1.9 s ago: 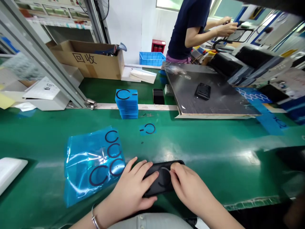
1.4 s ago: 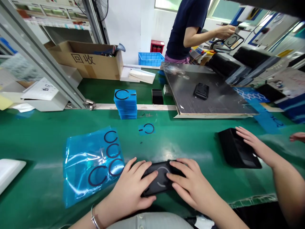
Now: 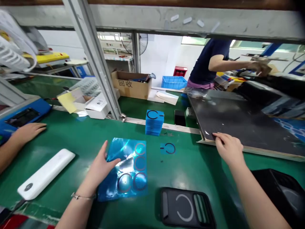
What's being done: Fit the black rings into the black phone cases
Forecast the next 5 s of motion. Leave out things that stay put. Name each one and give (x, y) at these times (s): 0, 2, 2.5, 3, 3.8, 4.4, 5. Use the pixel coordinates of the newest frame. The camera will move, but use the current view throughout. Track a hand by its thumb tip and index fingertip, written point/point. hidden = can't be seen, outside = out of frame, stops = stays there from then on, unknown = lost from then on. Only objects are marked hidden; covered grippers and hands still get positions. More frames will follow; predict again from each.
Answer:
black phone case: hidden hidden (197, 180) (188, 209) (184, 208) stops
black ring: (125, 183) hidden (226, 171) (211, 194) (189, 206) (185, 206) (183, 206)
black ring: (140, 149) (132, 143) stops
black ring: (140, 163) (131, 157) stops
black ring: (140, 181) (131, 172) stops

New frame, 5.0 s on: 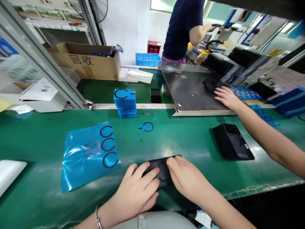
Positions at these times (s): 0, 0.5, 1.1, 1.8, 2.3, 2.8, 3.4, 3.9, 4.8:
black phone case: (161, 172) (161, 172) (161, 172) (165, 174) (117, 160) (75, 153) (18, 144) (18, 144) hidden
black phone case: hidden hidden hidden (192, 81) (192, 81) (182, 88) (167, 122) (145, 177) (165, 175)
blue plastic backing sheet: (90, 156) (90, 156) (90, 156) (90, 156) (90, 156) (90, 156) (86, 157) (94, 163) (113, 177)
black ring: (163, 172) (163, 172) (163, 173) (163, 174) (118, 157) hidden hidden hidden hidden
black ring: (106, 131) (106, 131) (106, 131) (106, 131) (106, 131) (106, 131) (106, 131) (101, 134) (123, 145)
black ring: (110, 160) (110, 160) (110, 160) (110, 160) (110, 160) (110, 160) (110, 160) (117, 157) (115, 159)
left hand: (157, 191)/(157, 184) (157, 190)/(158, 184) (157, 190)/(161, 181) (152, 193)/(154, 159) (117, 161)/(122, 146) unknown
right hand: (173, 165)/(170, 172) (173, 173)/(168, 168) (173, 183)/(167, 182) (179, 166)/(176, 153) (168, 124)/(166, 113) (175, 87)/(180, 88) unknown

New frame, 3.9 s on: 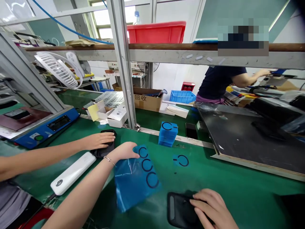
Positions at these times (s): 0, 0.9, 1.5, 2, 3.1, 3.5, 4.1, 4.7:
black phone case: (188, 211) (215, 217) (205, 211) (202, 211) stops
blue plastic backing sheet: (135, 176) (154, 197) (125, 180) stops
black ring: (143, 152) (167, 169) (206, 207) (202, 219) (198, 219) stops
black ring: (147, 165) hidden hidden (142, 171) stops
left hand: (140, 156)/(136, 153) (160, 171)/(152, 182) (178, 211)/(182, 191) outside/(189, 208) outside/(194, 211) outside/(194, 212) outside/(193, 219) outside/(193, 222)
right hand: (195, 209)/(190, 204) (167, 176)/(164, 179) (216, 206)/(209, 199) (213, 214)/(215, 209) (210, 216)/(208, 223) (213, 228)/(205, 216) outside outside/(202, 227)

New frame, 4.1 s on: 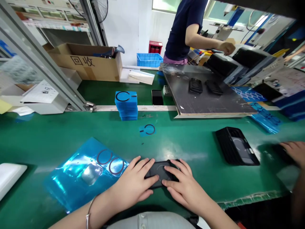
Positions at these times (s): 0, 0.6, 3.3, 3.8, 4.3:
blue plastic backing sheet: (85, 174) (85, 174) (118, 175) (120, 178) hidden
black ring: (104, 156) (104, 156) (152, 141) (152, 147) (196, 136)
right hand: (169, 185)/(162, 184) (174, 183)/(166, 178) (149, 163)/(144, 150) (154, 161)/(151, 158) (207, 143)/(198, 142)

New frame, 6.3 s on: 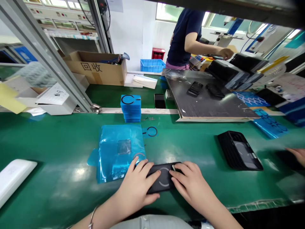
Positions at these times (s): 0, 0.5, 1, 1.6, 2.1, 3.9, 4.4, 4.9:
black phone case: (194, 89) (194, 89) (194, 89) (194, 89) (175, 144) (166, 177) stops
blue plastic backing sheet: (121, 152) (121, 152) (121, 152) (121, 152) (111, 149) outside outside hidden
black ring: (140, 159) (140, 159) (140, 159) (140, 159) (129, 161) hidden (260, 199) (229, 181)
left hand: (159, 197)/(161, 173) (159, 195)/(161, 174) (161, 197)/(162, 169) (92, 169)/(79, 158) (103, 168)/(98, 162) (174, 228)/outside outside unknown
right hand: (174, 177)/(168, 173) (169, 193)/(160, 188) (195, 114)/(191, 111) (186, 95)/(190, 89) (190, 155)/(185, 154) unknown

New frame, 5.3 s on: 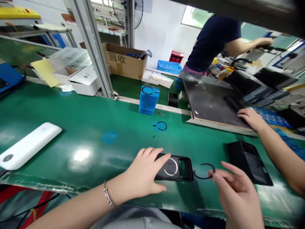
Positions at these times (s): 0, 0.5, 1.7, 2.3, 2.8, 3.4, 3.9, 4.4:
black phone case: (172, 167) (168, 168) (167, 166) (167, 167) (167, 166) (172, 167) (82, 119) (79, 118)
black phone case: hidden hidden (216, 96) (216, 96) (216, 96) (216, 96) (208, 98) (155, 150)
black ring: (204, 171) (169, 168) (168, 167) (169, 167) (168, 166) (169, 166) (80, 121) (79, 116)
left hand: (167, 188)/(172, 159) (159, 185)/(165, 154) (161, 184)/(166, 162) (158, 181)/(164, 160) (158, 180)/(165, 157) (157, 179)/(170, 156) (83, 128)/(69, 117) (141, 148)/(147, 131)
right hand: (215, 172)/(221, 167) (177, 161)/(188, 169) (178, 168)/(173, 163) (177, 180)/(168, 175) (173, 179)/(166, 176) (204, 125)/(199, 122) (201, 99)/(201, 103) (163, 164)/(163, 160)

